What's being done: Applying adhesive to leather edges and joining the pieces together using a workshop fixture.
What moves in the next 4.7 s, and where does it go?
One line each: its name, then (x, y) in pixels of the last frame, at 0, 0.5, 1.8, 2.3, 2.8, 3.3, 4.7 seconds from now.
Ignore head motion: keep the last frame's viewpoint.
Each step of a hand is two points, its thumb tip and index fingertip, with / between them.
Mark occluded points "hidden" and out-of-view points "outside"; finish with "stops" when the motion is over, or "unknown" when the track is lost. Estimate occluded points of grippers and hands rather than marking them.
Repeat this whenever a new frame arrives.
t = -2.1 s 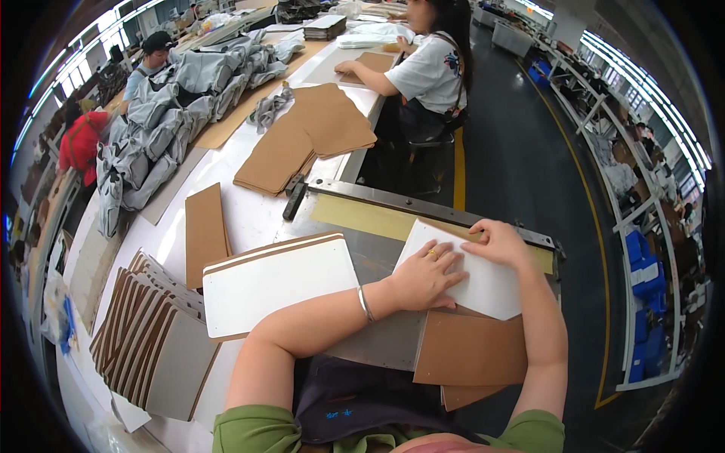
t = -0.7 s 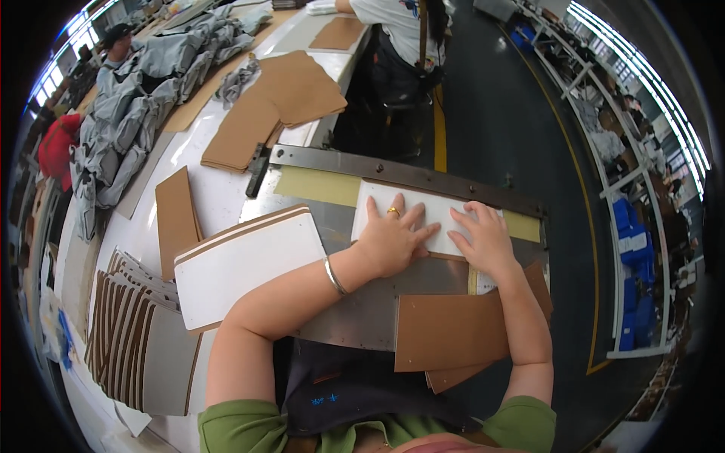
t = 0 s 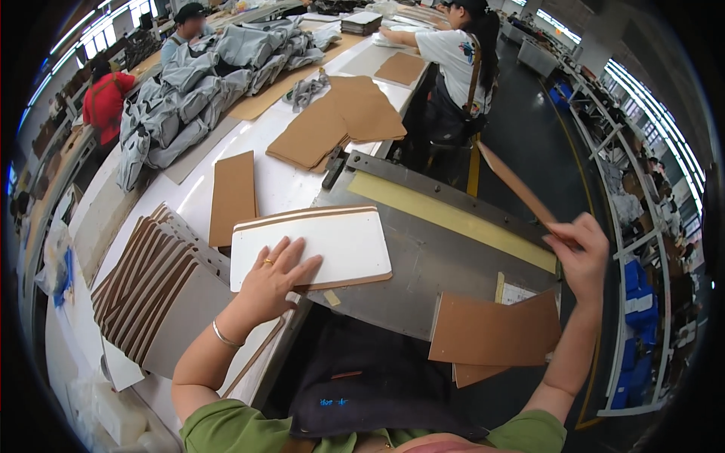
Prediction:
white-backed brown leather panel: (523, 190) (488, 326) (503, 315) stops
white-backed brown leather panel: (312, 249) (312, 249) (495, 186) (460, 248) (458, 250) (476, 253) (458, 246)
left hand: (295, 306)/(320, 262) (292, 285)/(308, 259) (458, 216)/(480, 200) (450, 273)/(469, 248) (450, 269)/(468, 244) (465, 282)/(486, 258) (443, 265)/(464, 252)
right hand: (548, 245)/(551, 229) (454, 338)/(452, 319) (370, 351)/(362, 326) (487, 271)/(492, 248) (489, 262)/(492, 241) (491, 232)/(495, 220) (477, 252)/(480, 234)

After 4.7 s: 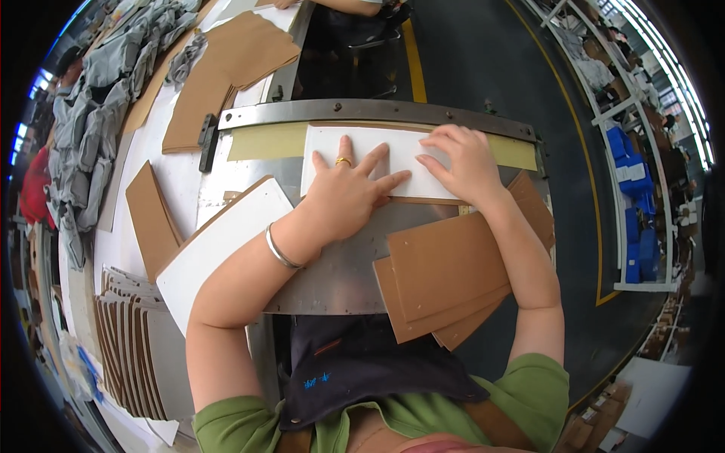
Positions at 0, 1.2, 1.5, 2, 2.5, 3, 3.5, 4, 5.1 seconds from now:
white-backed brown leather panel: (397, 164) (492, 261) (467, 265) stops
white-backed brown leather panel: (221, 249) (224, 122) (383, 161) (379, 159) (381, 162) (395, 177) (442, 101) (396, 161) (394, 160)
left hand: (381, 198)/(405, 173) (205, 195)/(207, 145) (430, 214)/(433, 164) (382, 192)/(384, 146) (384, 197)/(388, 148) (392, 218)/(403, 168) (423, 202)/(429, 139) (373, 206)/(393, 182) (358, 194)/(388, 170)
right hand: (423, 165)/(419, 141) (509, 281)/(506, 268) (462, 226)/(459, 208) (425, 160)/(421, 132) (433, 160)/(422, 135) (409, 154)/(405, 124) (446, 152)/(437, 149) (428, 197)/(429, 164) (457, 149)/(475, 126)

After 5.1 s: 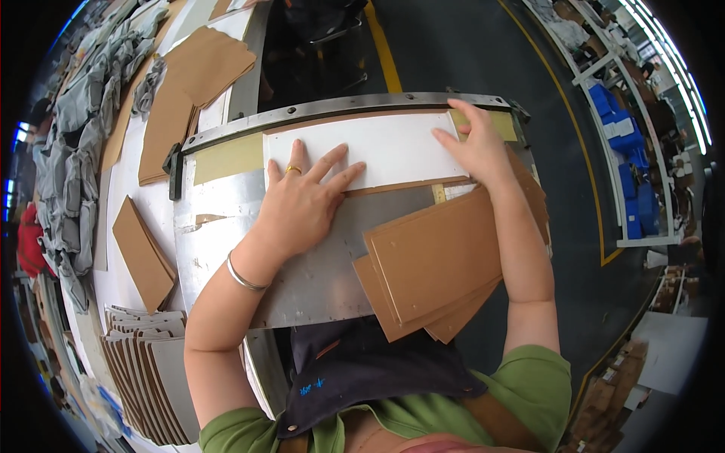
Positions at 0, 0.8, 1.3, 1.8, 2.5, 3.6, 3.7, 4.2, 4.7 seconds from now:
white-backed brown leather panel: (368, 153) (468, 214) (497, 275) (474, 228) (384, 249) (142, 249) (143, 245) (135, 268) (135, 268)
stack of brown leather panels: (442, 272) (463, 250) (485, 267) (493, 248) (394, 252) (142, 254) (143, 249) (137, 239) (137, 239)
fanned stack of white-backed leather panels: (161, 387) (161, 387) (161, 387) (161, 387) (161, 387) (161, 387) (161, 387) (161, 387) (177, 394)
left hand: (333, 195)/(360, 165) (398, 185)/(399, 154) (421, 290)/(416, 259) (432, 275)/(413, 159) (299, 270)/(250, 197) (150, 271)/(152, 267) (156, 269)/(159, 265) (176, 396)/(163, 424) (197, 416)/(188, 431)
right hand: (432, 131)/(449, 104) (529, 268)/(532, 268) (481, 288)/(486, 265) (473, 267)/(507, 231) (450, 250)/(465, 208) (313, 183)/(304, 167) (316, 187)/(306, 173) (330, 172)/(324, 161) (327, 163)/(322, 157)

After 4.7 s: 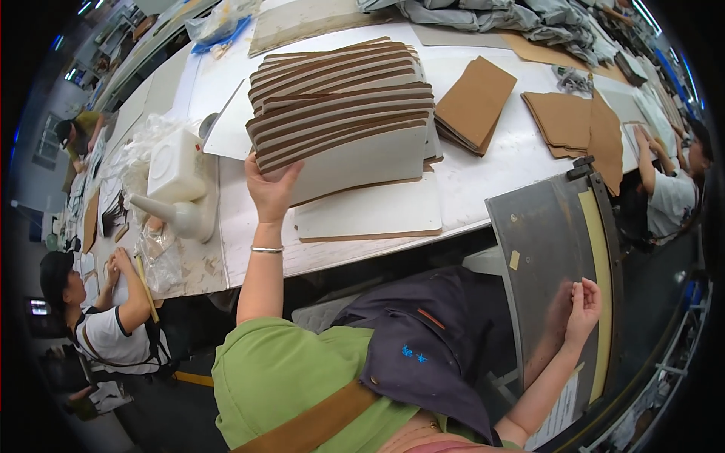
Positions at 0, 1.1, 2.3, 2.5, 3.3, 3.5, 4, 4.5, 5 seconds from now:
fanned stack of white-backed leather panels: (342, 142) (516, 218) (519, 197) stops
white-backed brown leather panel: (351, 164) (506, 230) (577, 317) (572, 321) (579, 328) (542, 370) (587, 325) (582, 322) (584, 317)
left hand: (298, 161)/(265, 144) (477, 166)/(472, 130) (560, 215)/(594, 186) (562, 317)/(587, 309) (570, 316)/(590, 316) (539, 348)/(540, 369) (569, 318)/(592, 313) (559, 321)/(586, 303) (565, 315)/(593, 294)
right hand: (579, 285)/(581, 280) (533, 277)/(568, 261) (565, 351)/(581, 339) (576, 351)/(591, 343) (587, 355)/(596, 344) (572, 355)/(579, 341) (580, 346)/(597, 338) stops

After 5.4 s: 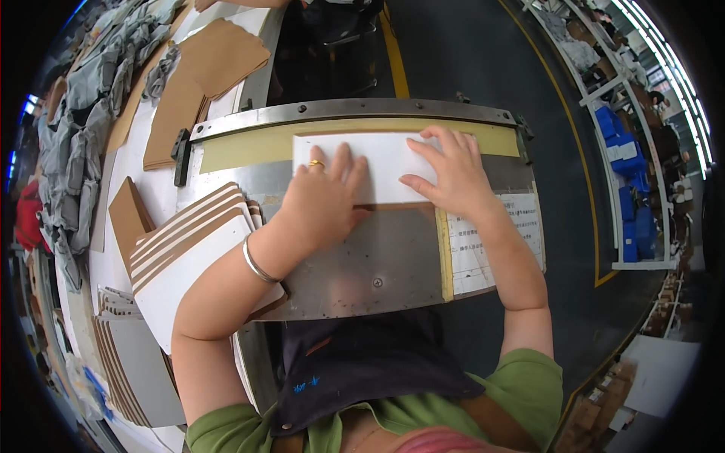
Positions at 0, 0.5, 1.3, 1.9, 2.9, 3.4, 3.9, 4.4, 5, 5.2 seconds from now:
white-backed brown leather panel: (385, 170) (452, 217) (488, 261) stops
white-backed brown leather panel: (198, 272) (198, 272) (202, 286) (212, 69) (370, 160) (375, 180) (375, 190) (368, 203) (371, 164) (369, 155)
left hand: (360, 211)/(356, 159) (254, 328)/(239, 275) (226, 313)/(215, 287) (174, 164)/(167, 108) (384, 188)/(394, 155) (395, 225)/(415, 192) (398, 229)/(401, 210) (388, 241)/(403, 208) (384, 210)/(394, 165) (371, 195)/(388, 159)
right hand: (412, 174)/(413, 134) (488, 209)/(498, 155) (285, 275)/(278, 250) (411, 184)/(415, 166) (415, 160)/(408, 133) (394, 158)/(395, 126) (391, 171)/(391, 137) (366, 177)/(371, 148) (433, 210)/(429, 217) (416, 176)/(415, 150)

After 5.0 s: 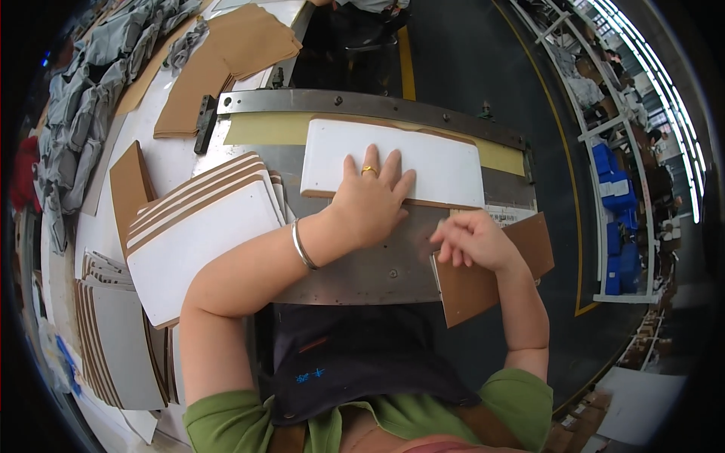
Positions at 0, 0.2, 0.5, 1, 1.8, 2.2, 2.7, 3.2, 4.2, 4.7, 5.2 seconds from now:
white-backed brown leather panel: (393, 163) (391, 155) (388, 157) (387, 161) (391, 157) (399, 176) (468, 248) (485, 253) stops
white-backed brown leather panel: (206, 245) (206, 245) (206, 245) (206, 245) (206, 245) (206, 245) (205, 251) hidden (389, 161) (412, 187) (439, 153)
left hand: (396, 210)/(410, 169) (385, 195)/(405, 164) (385, 192)/(406, 163) (381, 198)/(405, 171) (378, 193)/(406, 166) (287, 276)/(299, 216) (206, 287)/(204, 247) (51, 238)/(38, 213) (400, 187)/(403, 150) (405, 218)/(423, 178) (423, 181)/(453, 126)
right hand: (445, 213)/(439, 220) (429, 182)/(431, 158) (424, 159)/(423, 136) (413, 161)/(408, 135) (421, 167)/(415, 139) (421, 169)/(416, 127) (502, 274)/(501, 246) (286, 263)/(263, 237) (427, 166)/(426, 139) (410, 150)/(414, 125) (460, 84)/(462, 89)

